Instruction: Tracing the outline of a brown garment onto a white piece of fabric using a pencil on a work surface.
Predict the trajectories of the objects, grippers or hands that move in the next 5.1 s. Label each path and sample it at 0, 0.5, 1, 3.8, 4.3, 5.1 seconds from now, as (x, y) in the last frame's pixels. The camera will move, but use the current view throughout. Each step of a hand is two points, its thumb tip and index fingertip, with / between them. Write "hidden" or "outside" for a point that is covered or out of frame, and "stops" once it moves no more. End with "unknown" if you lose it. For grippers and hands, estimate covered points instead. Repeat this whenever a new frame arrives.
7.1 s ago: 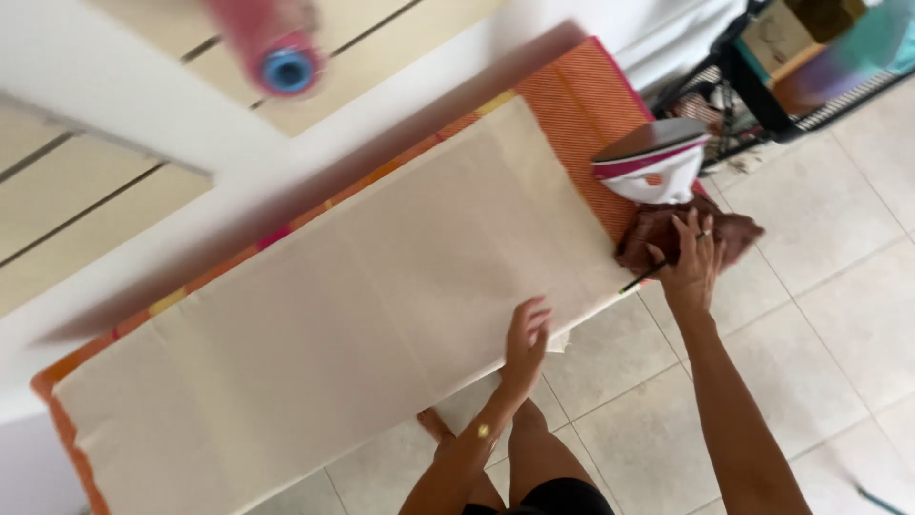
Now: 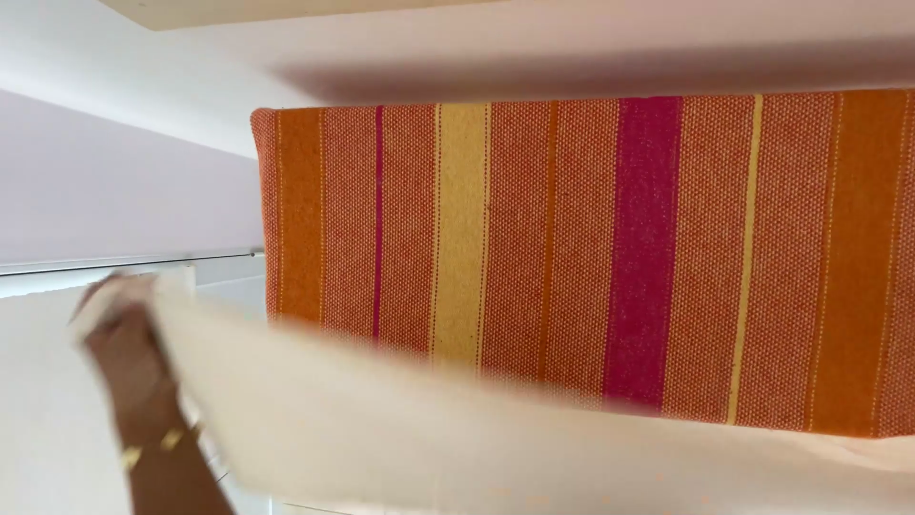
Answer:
black pencil with green end: hidden hidden (730, 323) hidden hidden (699, 221)
white fabric: (529, 458) (623, 285) (624, 289) (590, 267) (626, 276) (631, 278)
left hand: (147, 310)/(147, 299) (296, 187)/(294, 187) (369, 244)/(350, 210) (319, 297)/(323, 295) (282, 271)/(282, 261) (296, 185)/(270, 214)

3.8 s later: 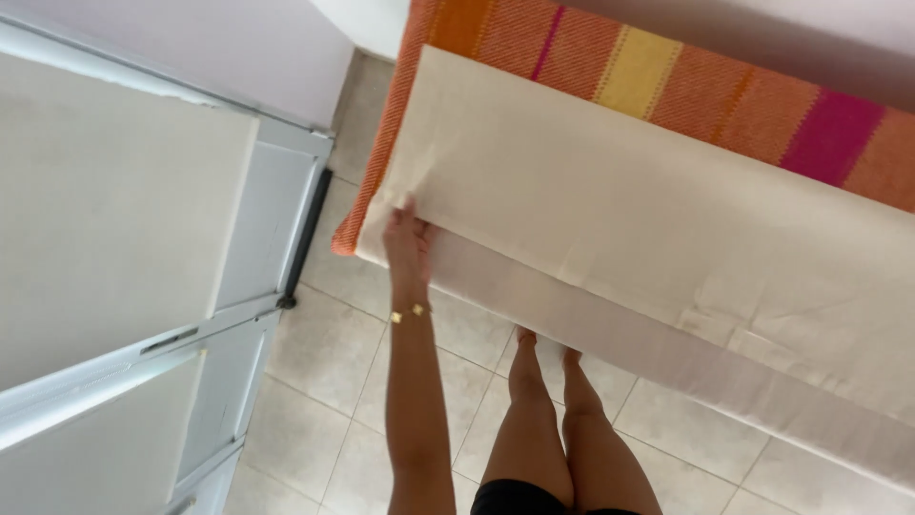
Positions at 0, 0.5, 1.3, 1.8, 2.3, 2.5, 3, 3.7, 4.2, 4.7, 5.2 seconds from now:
brown shorts: hidden hidden hidden hidden outside outside outside outside (636, 315) (695, 318) (646, 312)
black pencil with green end: hidden hidden (832, 259) (861, 277) (879, 372) outside outside outside (757, 475) outside (778, 302)
white fabric: (686, 265) (715, 286) (731, 289) (692, 287) (739, 301) stops
left hand: (409, 198)/(411, 198) (385, 159)/(384, 149) (437, 74)/(404, 94) (422, 79)/(418, 55) (541, 150)/(543, 105) (563, 170)/(545, 129) outside outside outside/(600, 453) outside/(325, 504) (518, 372)/(542, 291)

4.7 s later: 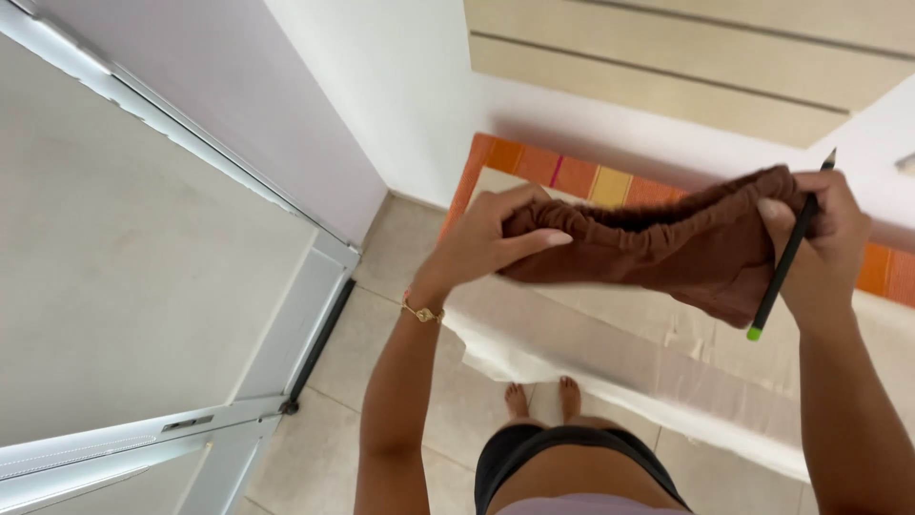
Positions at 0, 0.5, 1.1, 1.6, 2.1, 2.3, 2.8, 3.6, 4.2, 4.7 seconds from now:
brown shorts: (665, 246) (639, 303) (586, 300) (573, 305) (580, 304) (587, 303) (604, 294) (560, 318) (553, 300) (553, 295)
black pencil with green end: (792, 245) (705, 251) (629, 336) (625, 334) (627, 322) (635, 322) (688, 302) (641, 302) (619, 275) (618, 283)
left hand: (564, 231)/(548, 223) (576, 287)/(581, 253) (564, 269)/(539, 259) (536, 267)/(527, 259) (557, 274)/(546, 272) (574, 271)/(561, 260) (566, 265)/(559, 244) (534, 264)/(524, 254) (573, 261)/(585, 242) (591, 274)/(597, 249)
right hand: (772, 198)/(785, 192) (677, 226)/(680, 223) (616, 322)/(631, 324) (614, 315)/(632, 325) (619, 307)/(635, 315) (636, 306)/(647, 313) (663, 280)/(694, 292) (621, 281)/(642, 290) (608, 260)/(623, 268) (599, 271)/(623, 271)

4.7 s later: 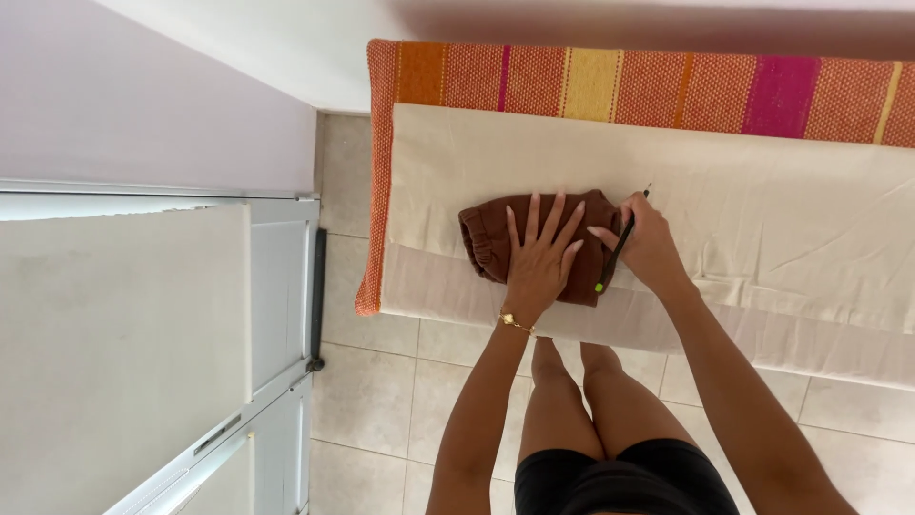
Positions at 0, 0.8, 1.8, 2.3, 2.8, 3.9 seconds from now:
black pencil with green end: (622, 240) (609, 312) (632, 224) (587, 234) (542, 257) (592, 235)
left hand: (583, 243)/(585, 205) (609, 244)/(594, 194) (590, 249)/(591, 208) (460, 264)/(458, 244) (502, 274)/(483, 270) (493, 238)/(458, 230)
right hand: (593, 228)/(627, 222) (585, 298)/(613, 298) (614, 208)/(639, 212) (564, 209)/(586, 228) (525, 227)/(544, 240) (570, 219)/(587, 214)

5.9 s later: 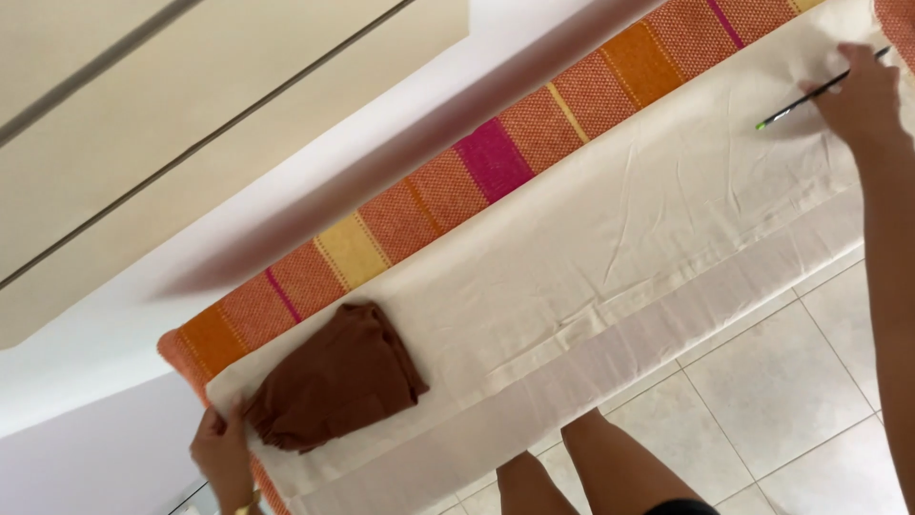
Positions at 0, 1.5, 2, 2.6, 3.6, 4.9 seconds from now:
brown shorts: (337, 379) (337, 379) (337, 379) (331, 350) (310, 385) (335, 368)
black pencil with green end: (823, 89) hidden (560, 338) (368, 298) (418, 325) (454, 391)
white fabric: (586, 279) (521, 280) (480, 327) (451, 330) stops
left hand: (236, 400)/(233, 434) (268, 420)/(284, 416) (275, 452)/(280, 447) (287, 379)/(254, 376) (262, 400)/(247, 382) (318, 322)/(309, 328)

